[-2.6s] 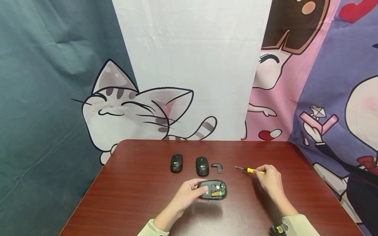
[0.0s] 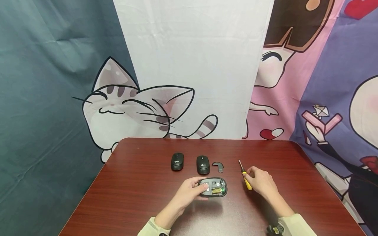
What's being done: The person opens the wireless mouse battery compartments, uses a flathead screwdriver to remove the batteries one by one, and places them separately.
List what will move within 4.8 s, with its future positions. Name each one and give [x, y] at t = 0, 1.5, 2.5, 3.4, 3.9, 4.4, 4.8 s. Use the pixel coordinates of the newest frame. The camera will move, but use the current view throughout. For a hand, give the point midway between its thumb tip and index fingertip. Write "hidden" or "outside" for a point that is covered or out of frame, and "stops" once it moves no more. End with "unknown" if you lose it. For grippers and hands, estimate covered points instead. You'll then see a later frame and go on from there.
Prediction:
right hand: [246, 176] [232, 181] [226, 189] [225, 191] stops

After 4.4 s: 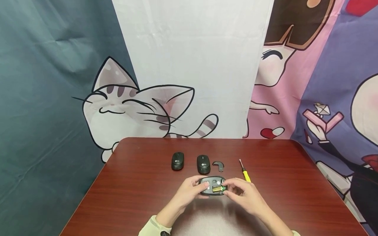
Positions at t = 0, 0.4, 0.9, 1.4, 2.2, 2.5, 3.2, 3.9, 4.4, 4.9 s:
black wireless mouse: [213, 186] [212, 185] [213, 184] [213, 184] [217, 183] [218, 183] [221, 183] [224, 183] stops
gold and green battery: [219, 189] [219, 189] [220, 187] [223, 187] [230, 182] [231, 179] [234, 173] [234, 168] [235, 166] [234, 164]
left hand: [210, 183] [209, 182] [211, 181] [209, 182] [212, 180] [213, 180] [216, 181] [219, 182] [221, 183] [222, 183]
right hand: [224, 191] [223, 191] [225, 190] [228, 189] [236, 184] [237, 182] [240, 175] [239, 171] [239, 168] [238, 166]

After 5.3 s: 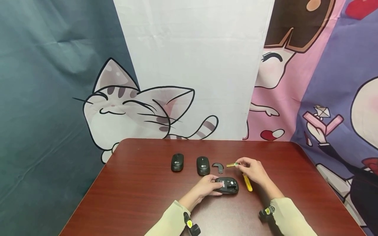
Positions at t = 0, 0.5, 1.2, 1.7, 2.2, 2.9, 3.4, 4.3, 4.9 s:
left hand: [222, 185] [222, 184] [222, 184] [222, 183] [224, 182] [222, 181] [212, 176] [200, 167] [201, 168]
right hand: [237, 167] [236, 166] [236, 168] [236, 169] [236, 170] [237, 167] [230, 163] [213, 162] [207, 167]

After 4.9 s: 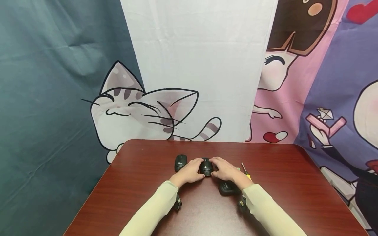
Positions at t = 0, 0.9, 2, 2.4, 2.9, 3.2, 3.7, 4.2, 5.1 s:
black wireless mouse: [207, 167] [206, 167] [206, 164] [204, 162] [204, 166] [205, 168] [206, 176] [209, 185] [212, 192]
black battery cover: hidden hidden hidden hidden [205, 160] [206, 160] [208, 166] [210, 174] [214, 180]
left hand: [204, 168] [204, 169] [203, 163] [203, 163] [202, 164] [203, 165] [204, 171] [207, 181] [210, 187]
right hand: [210, 168] [209, 169] [206, 166] [207, 164] [207, 165] [208, 167] [210, 174] [211, 181] [215, 188]

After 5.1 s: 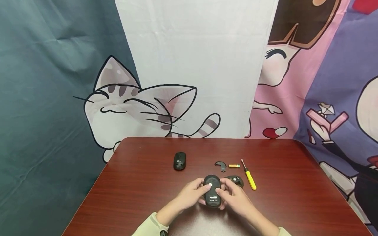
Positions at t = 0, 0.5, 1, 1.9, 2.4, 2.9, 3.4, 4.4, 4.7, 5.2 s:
black wireless mouse: [212, 191] [213, 194] [213, 195] [214, 193] [214, 194] [213, 195] [213, 196] [209, 196] stops
black battery cover: [214, 179] [215, 182] [215, 182] [216, 181] [215, 182] [215, 181] [214, 183] [211, 177] [210, 171] [208, 163]
left hand: [210, 186] [210, 183] [210, 184] [214, 189] [213, 191] [212, 191] [212, 192] [208, 192] stops
right hand: [215, 187] [216, 190] [216, 190] [217, 187] [216, 188] [217, 185] [216, 187] [214, 181] [213, 176] [210, 166]

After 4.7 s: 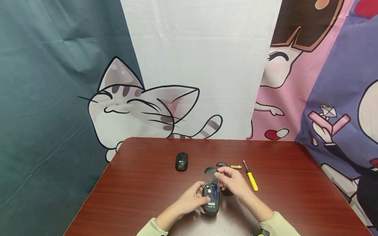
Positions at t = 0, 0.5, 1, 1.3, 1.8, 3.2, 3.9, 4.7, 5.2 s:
black battery cover: [213, 171] [210, 163] [207, 160] [205, 159] [203, 160] [202, 165] stops
left hand: [210, 194] [209, 195] [209, 196] [208, 196] [206, 195] [203, 193] [204, 191] stops
right hand: [215, 176] [212, 166] [209, 163] [207, 163] [204, 164] [204, 167] [211, 160] [225, 157] [240, 162]

